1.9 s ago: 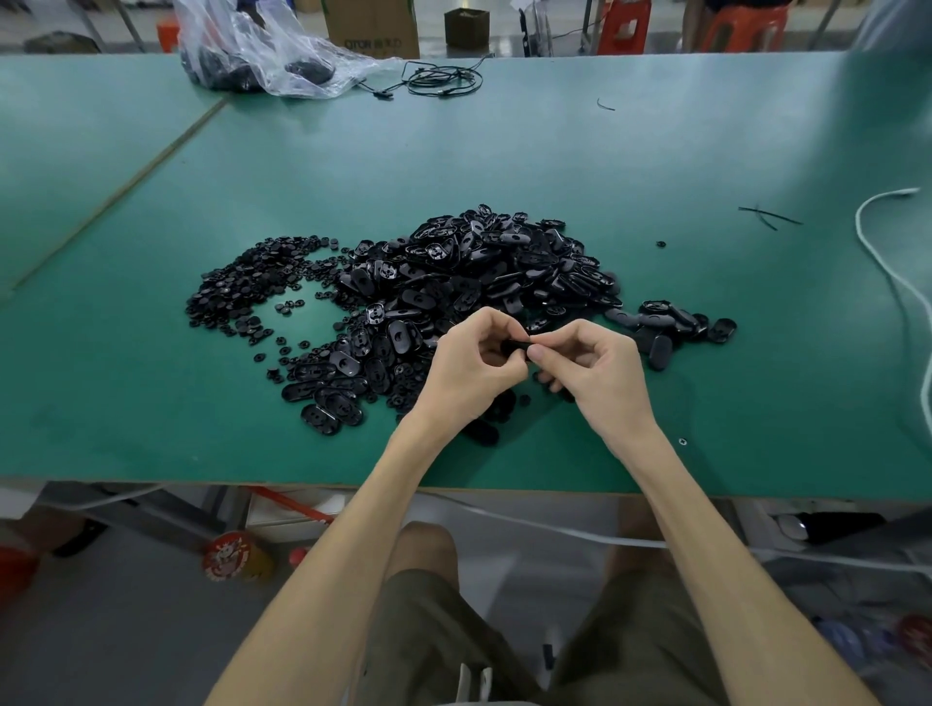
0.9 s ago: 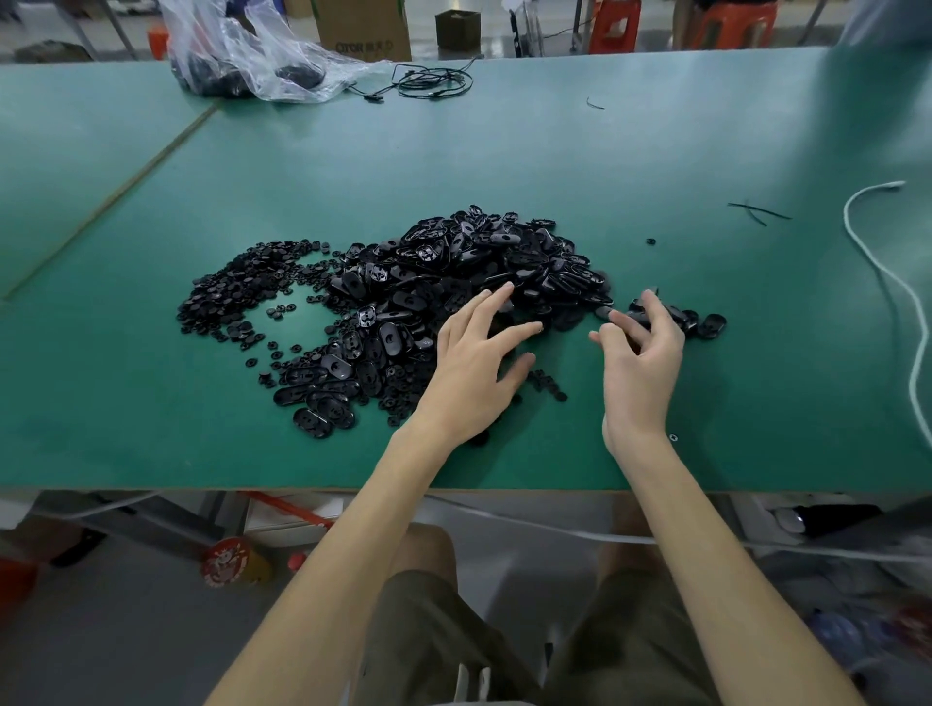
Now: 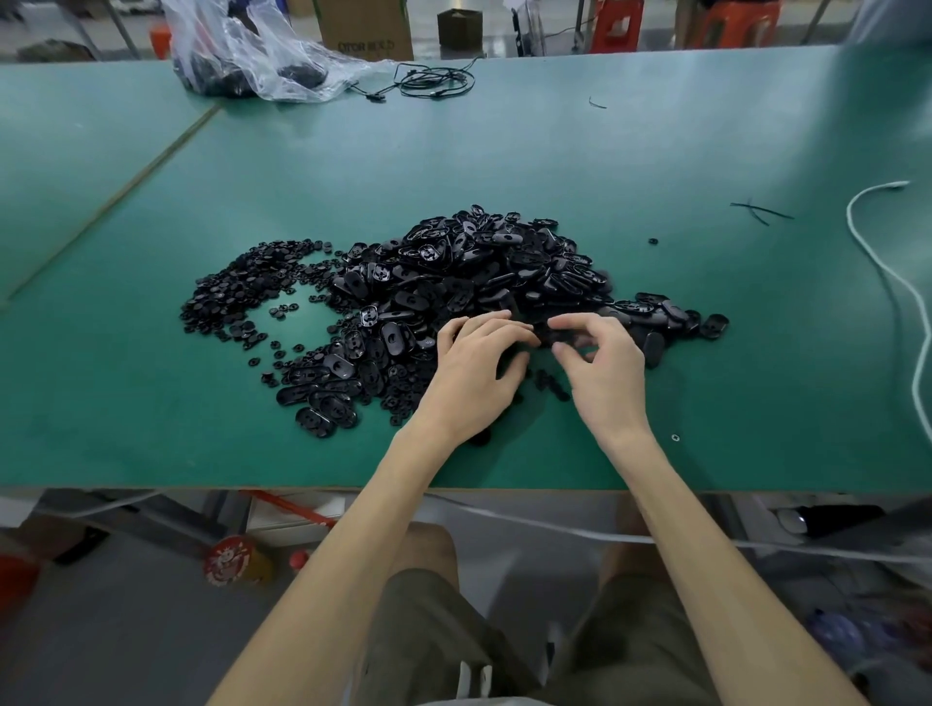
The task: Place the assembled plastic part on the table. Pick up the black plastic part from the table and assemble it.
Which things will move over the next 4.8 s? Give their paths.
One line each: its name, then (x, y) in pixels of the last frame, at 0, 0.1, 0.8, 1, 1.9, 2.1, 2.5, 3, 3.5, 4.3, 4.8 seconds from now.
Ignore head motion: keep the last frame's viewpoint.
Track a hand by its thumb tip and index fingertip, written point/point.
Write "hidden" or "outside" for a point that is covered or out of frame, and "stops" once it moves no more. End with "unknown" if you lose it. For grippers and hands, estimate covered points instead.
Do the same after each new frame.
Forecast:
black oval plastic part: (558, 336) (560, 331) (554, 330) (551, 326) (533, 328) (533, 329) (529, 329) stops
left hand: (518, 352)/(534, 341) (508, 349)/(530, 331) (540, 368)/(525, 362) (530, 357)/(520, 356) (516, 339)/(515, 330) (509, 336)/(517, 326) (506, 336)/(513, 327) (500, 332)/(508, 321) (506, 334)/(506, 321) (513, 338)/(514, 328) (518, 343)/(515, 324)
right hand: (561, 344)/(551, 320) (559, 334)/(556, 317) (569, 323)/(564, 316) (571, 330)/(561, 317) (552, 334)/(550, 322) (545, 338)/(544, 324) (541, 338)/(543, 324) (535, 340)/(540, 324) (523, 348)/(532, 329) stops

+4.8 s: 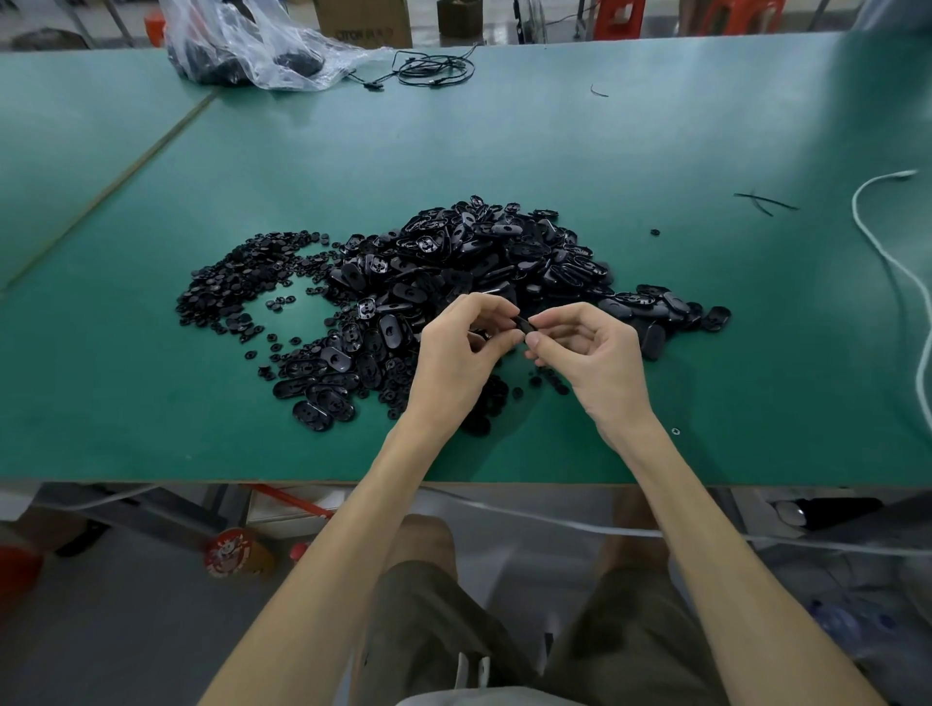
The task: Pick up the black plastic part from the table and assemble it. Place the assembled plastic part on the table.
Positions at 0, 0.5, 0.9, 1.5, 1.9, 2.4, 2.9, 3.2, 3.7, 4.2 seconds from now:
black oval plastic part: (523, 325) (516, 325) (518, 331) (514, 330) (506, 335) (515, 329) (513, 323) (512, 320) (580, 291) hidden
left hand: (517, 335)/(513, 316) (512, 337)/(506, 308) (516, 340)/(519, 325) (511, 339)/(522, 323) (507, 347)/(521, 328) (512, 339)/(518, 317) (508, 334)/(512, 314) (504, 328)/(510, 310) (473, 321)/(490, 293) (508, 331)/(498, 318)
right hand: (527, 340)/(534, 323) (528, 343)/(531, 328) (533, 336)/(529, 322) (531, 334)/(529, 322) (521, 345)/(521, 332) (531, 335)/(529, 321) (529, 332)/(527, 317) (534, 331)/(521, 320) (586, 316)/(592, 277) (619, 318)/(655, 288)

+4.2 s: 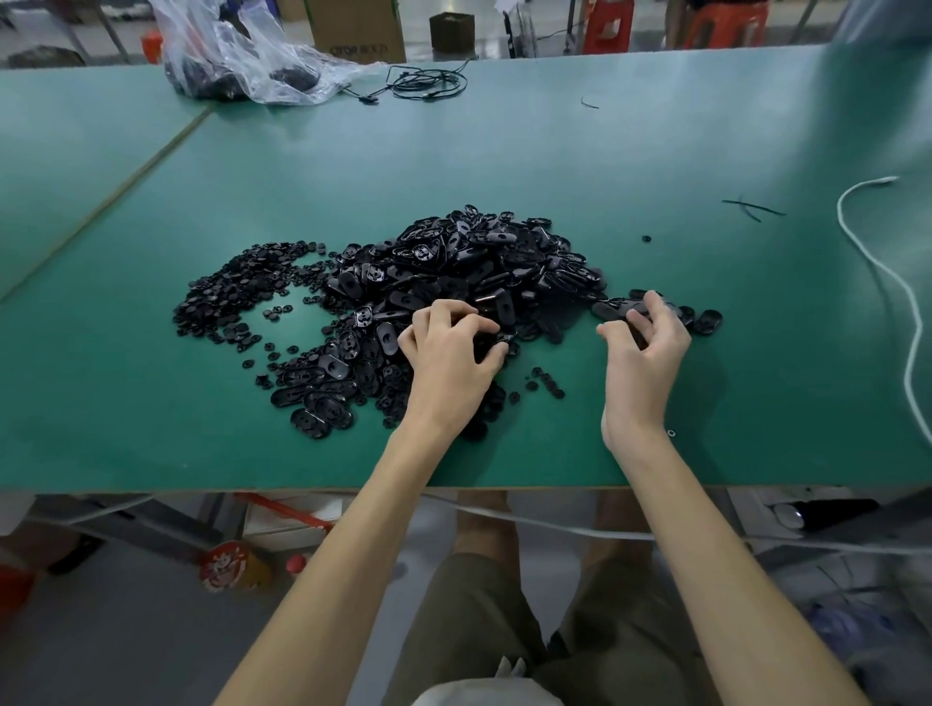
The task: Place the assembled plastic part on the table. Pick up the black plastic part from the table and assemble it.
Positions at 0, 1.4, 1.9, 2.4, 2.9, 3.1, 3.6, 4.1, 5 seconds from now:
black oval plastic part: hidden (475, 308) (498, 310) (505, 321) (509, 321) (515, 319) (511, 322) (518, 325) (522, 329)
left hand: (503, 338)/(492, 326) (462, 305)/(463, 309) (481, 308)/(489, 318) (488, 316)/(495, 322) (495, 317)/(496, 320) (501, 323)/(505, 323) (512, 335)/(508, 321) (506, 327)/(513, 328) (513, 338)/(520, 328)
right hand: (612, 324)/(646, 295) (501, 366)/(512, 349) (528, 338)/(529, 344) (540, 330)/(530, 318) (536, 331)/(533, 322) (534, 332)/(532, 324) (537, 330)/(534, 319) (534, 332)/(530, 324) (532, 334)/(535, 327)

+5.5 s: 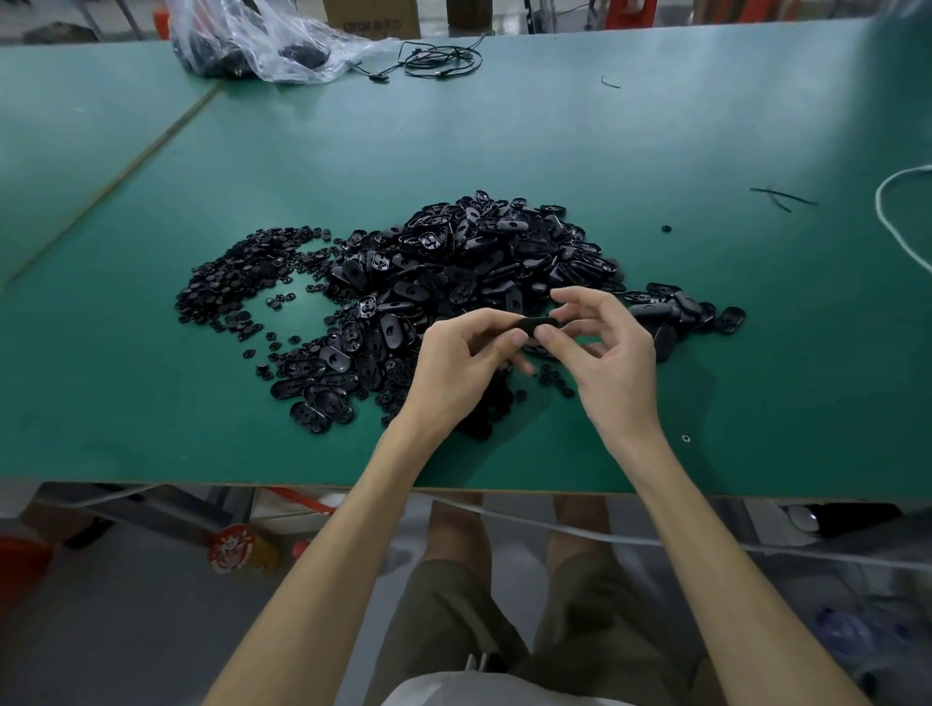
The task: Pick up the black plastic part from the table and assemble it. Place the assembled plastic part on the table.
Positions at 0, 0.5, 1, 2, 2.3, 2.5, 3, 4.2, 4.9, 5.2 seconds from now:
black oval plastic part: (536, 325) (525, 328) (524, 331) (521, 332) (518, 333) (544, 312) hidden hidden hidden hidden
black oval plastic part: hidden hidden hidden hidden hidden hidden hidden (504, 314) (528, 320) (525, 320)
left hand: (517, 334)/(525, 328) (513, 336)/(525, 319) (521, 337)/(522, 319) (517, 340)/(520, 320) (514, 340)/(520, 325) (511, 334)/(519, 304) (533, 357)/(530, 346) (486, 307)/(490, 315) (510, 333)/(517, 322) (512, 329)/(511, 325)
right hand: (538, 329)/(550, 301) (529, 338)/(534, 328) (544, 335)/(534, 324) (537, 338)/(536, 327) (539, 345)/(526, 343) (568, 324)/(558, 311) (617, 324)/(651, 280) (518, 374)/(524, 359) (533, 359)/(533, 356) (558, 332)/(551, 314)

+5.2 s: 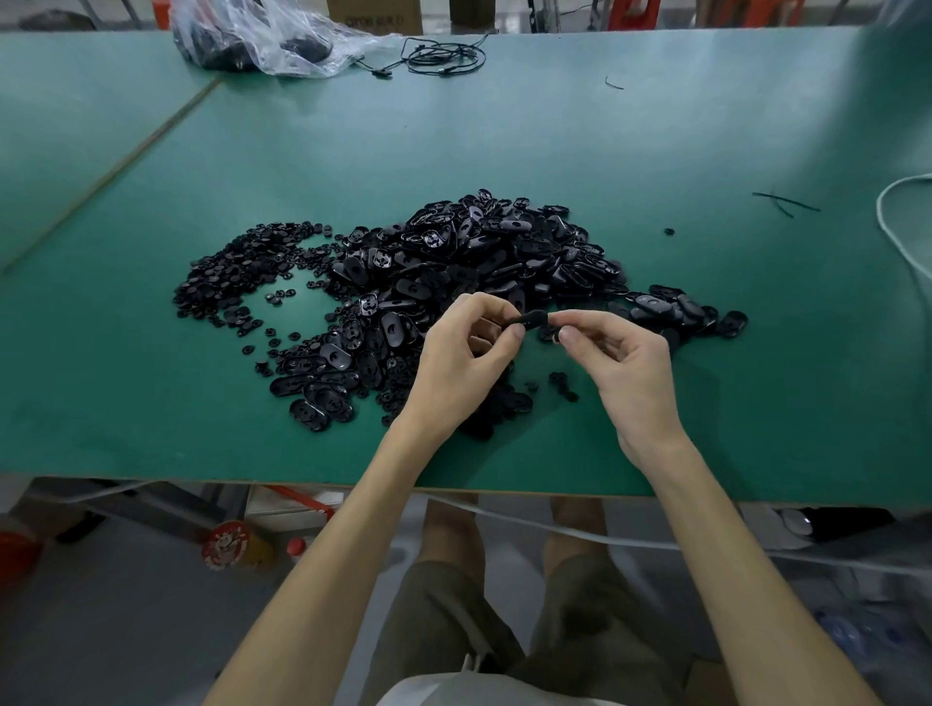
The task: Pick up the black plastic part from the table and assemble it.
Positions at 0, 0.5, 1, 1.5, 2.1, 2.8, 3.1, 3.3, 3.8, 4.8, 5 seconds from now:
black oval plastic part: (529, 320) (516, 311) (516, 322) (533, 327) (538, 327) (543, 330) (546, 331) (544, 334) (536, 322) (537, 335) (535, 339)
left hand: (516, 329)/(514, 325) (503, 325)/(516, 305) (513, 328)/(519, 302) (509, 327)/(511, 316) (516, 329)/(511, 321) (525, 341)/(522, 330) (535, 347)/(529, 333) (537, 346)/(532, 334) (527, 336)/(513, 315) (525, 341)/(532, 329) (524, 343)/(531, 337)
right hand: (561, 333)/(554, 315) (561, 333)/(552, 323) (577, 329)/(573, 317) (578, 332)/(579, 313) (562, 332)/(567, 315) (555, 340)/(558, 313) (557, 338)/(561, 318) (556, 339)/(559, 321) (562, 339)/(546, 309) (553, 336)/(550, 326) (551, 339)/(550, 335)

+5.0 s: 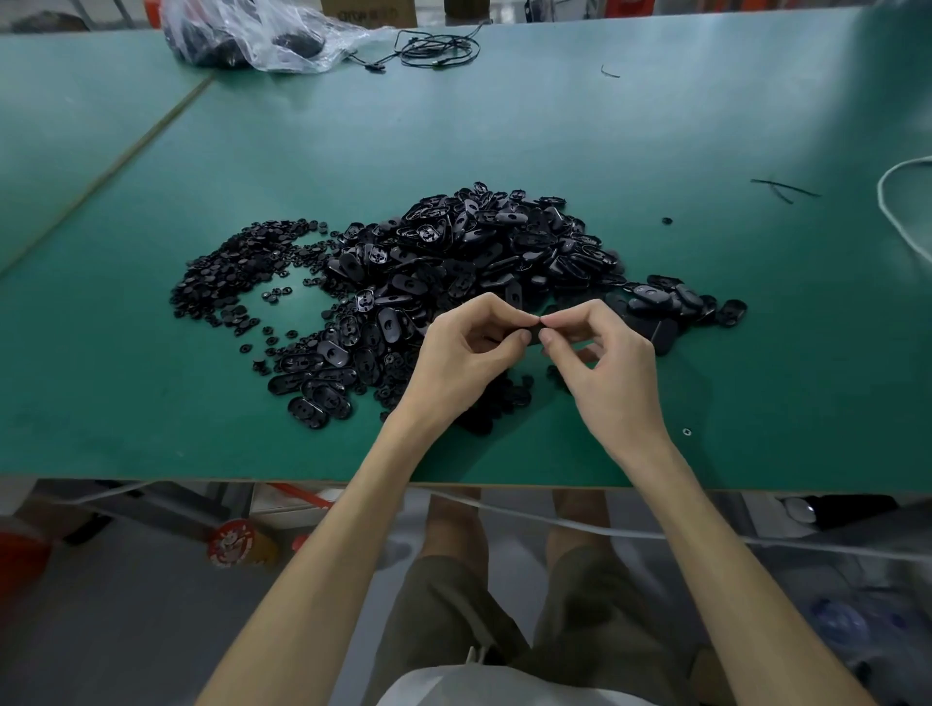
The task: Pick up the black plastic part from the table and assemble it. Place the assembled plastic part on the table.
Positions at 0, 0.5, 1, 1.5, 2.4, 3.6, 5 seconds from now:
black oval plastic part: (530, 332) (513, 335) (527, 331) (587, 293) hidden hidden hidden
black oval plastic part: hidden hidden hidden hidden (549, 339) (529, 335) (530, 319)
left hand: (519, 337)/(526, 330) (511, 343)/(518, 333) (519, 332)/(524, 318) (490, 320)/(504, 297) (521, 340)/(523, 335) (523, 333)/(531, 327) (512, 326)/(522, 303)
right hand: (547, 332)/(545, 328) (529, 343)/(534, 341) (548, 336)/(540, 329) (602, 321)/(594, 285) (544, 352)/(543, 311) (545, 338)/(548, 317) (556, 334)/(546, 321)

